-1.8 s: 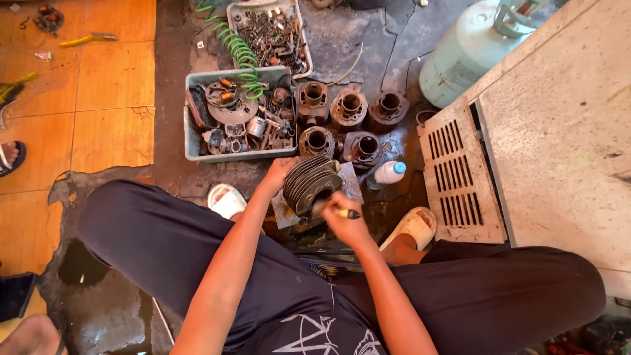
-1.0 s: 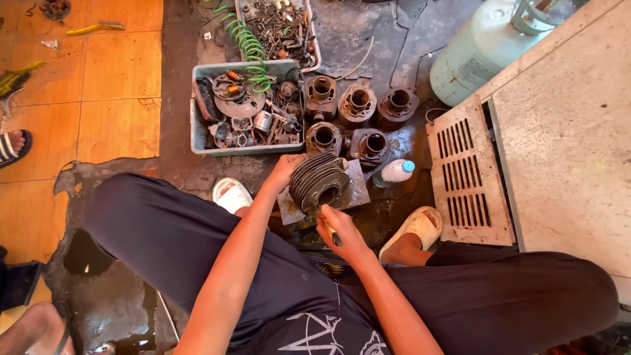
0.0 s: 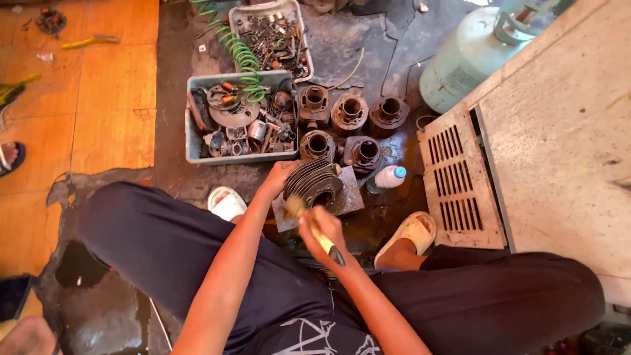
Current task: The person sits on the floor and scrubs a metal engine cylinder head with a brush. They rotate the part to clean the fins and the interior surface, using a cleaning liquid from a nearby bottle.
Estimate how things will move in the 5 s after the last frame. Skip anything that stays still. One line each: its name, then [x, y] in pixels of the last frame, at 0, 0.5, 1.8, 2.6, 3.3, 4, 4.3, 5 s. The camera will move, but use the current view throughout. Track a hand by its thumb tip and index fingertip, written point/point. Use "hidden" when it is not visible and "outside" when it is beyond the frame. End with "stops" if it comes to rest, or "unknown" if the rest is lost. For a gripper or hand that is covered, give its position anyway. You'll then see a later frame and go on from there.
yellow-handled brush: [315, 231] [332, 222] [356, 202] [348, 209] [337, 211] [357, 204] [329, 221] [333, 217]
right hand: [301, 220]/[304, 220] [316, 203]/[323, 207] [344, 195]/[347, 199] [337, 196]/[341, 198] [324, 205]/[328, 202] [342, 189]/[344, 189] [316, 221]/[318, 222] [320, 217]/[324, 218]

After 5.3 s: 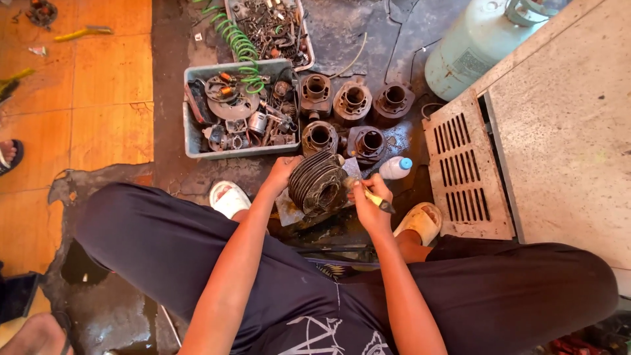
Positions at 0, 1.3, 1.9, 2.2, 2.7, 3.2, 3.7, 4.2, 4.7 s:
yellow-handled brush: [369, 195] [366, 191] [351, 203] [353, 198] [353, 202] [356, 196] [361, 196] [367, 166] [372, 167]
right hand: [358, 182]/[361, 187] [353, 180]/[355, 182] [327, 195]/[329, 196] [337, 187]/[337, 191] [336, 195]/[340, 197] [343, 187]/[345, 188] [343, 183]/[345, 185] [356, 167]/[360, 165] [358, 158]/[360, 163]

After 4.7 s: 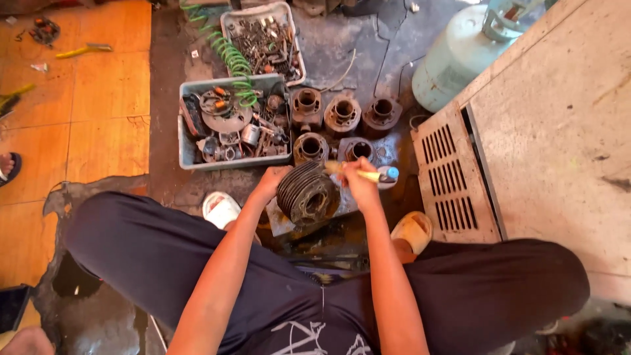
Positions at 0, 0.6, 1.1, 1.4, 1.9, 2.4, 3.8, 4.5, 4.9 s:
yellow-handled brush: [359, 174] [357, 175] [355, 175] [354, 178] [336, 181] [326, 185] [351, 177] [307, 190] [297, 209]
right hand: [345, 166]/[347, 171] [344, 172]/[347, 174] [336, 170]/[337, 171] [345, 174]/[346, 177] [321, 174]/[322, 185] [315, 181]/[318, 191] [334, 166]/[336, 175] [295, 189]/[298, 189] [282, 213]/[289, 214]

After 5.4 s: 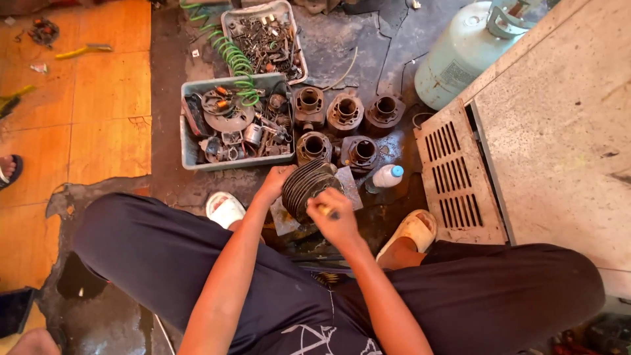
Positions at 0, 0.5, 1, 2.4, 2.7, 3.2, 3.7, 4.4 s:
yellow-handled brush: [323, 209] [360, 193] [363, 197] [339, 207] [333, 214] [337, 209] [353, 192] [351, 197]
right hand: [310, 204]/[312, 209] [341, 181]/[342, 187] [349, 192]/[351, 198] [332, 201]/[329, 202] [321, 209]/[319, 211] [319, 206]/[318, 208] [346, 189]/[344, 188] [341, 189]/[336, 189]

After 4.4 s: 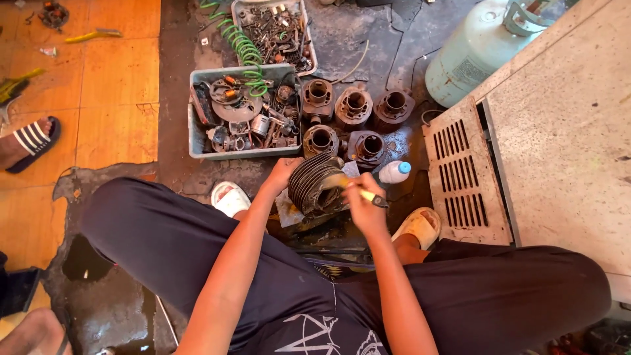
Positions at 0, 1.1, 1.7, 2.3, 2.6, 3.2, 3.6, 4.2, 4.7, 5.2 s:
yellow-handled brush: [361, 192] [349, 199] [343, 204] [356, 191] [349, 201] [382, 186] [384, 184] stops
right hand: [350, 184]/[346, 184] [342, 198]/[339, 196] [333, 207]/[331, 209] [347, 183]/[345, 182] [340, 195]/[338, 200] [371, 183]/[370, 192] [370, 179]/[365, 197] [379, 175]/[371, 167] [378, 175]/[372, 174] [373, 173]/[367, 170]

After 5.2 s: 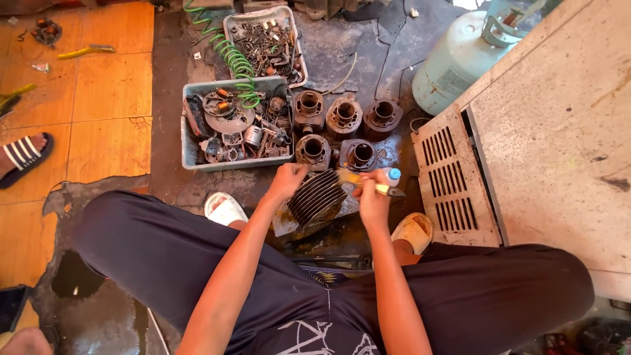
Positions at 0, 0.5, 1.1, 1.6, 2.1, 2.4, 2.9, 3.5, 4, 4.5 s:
yellow-handled brush: [372, 185] [339, 196] [355, 178] [332, 196] [353, 181] [353, 189] [370, 185] [383, 183] [378, 186] [379, 178]
left hand: [303, 165]/[300, 183] [303, 167]/[298, 184] [305, 167]/[300, 183] [306, 166]/[307, 180] [303, 167]/[308, 177] [305, 167]/[305, 181] [307, 167]/[306, 182] [306, 170]/[309, 182] [313, 166]/[310, 187] [329, 180]/[318, 197]
right hand: [363, 179]/[358, 177] [332, 189]/[327, 192] [351, 174]/[348, 176] [324, 188]/[321, 190] [347, 175]/[347, 179] [346, 182]/[343, 187] [367, 177]/[362, 180] [388, 174]/[381, 175] [374, 176]/[365, 177] [379, 168]/[373, 163]

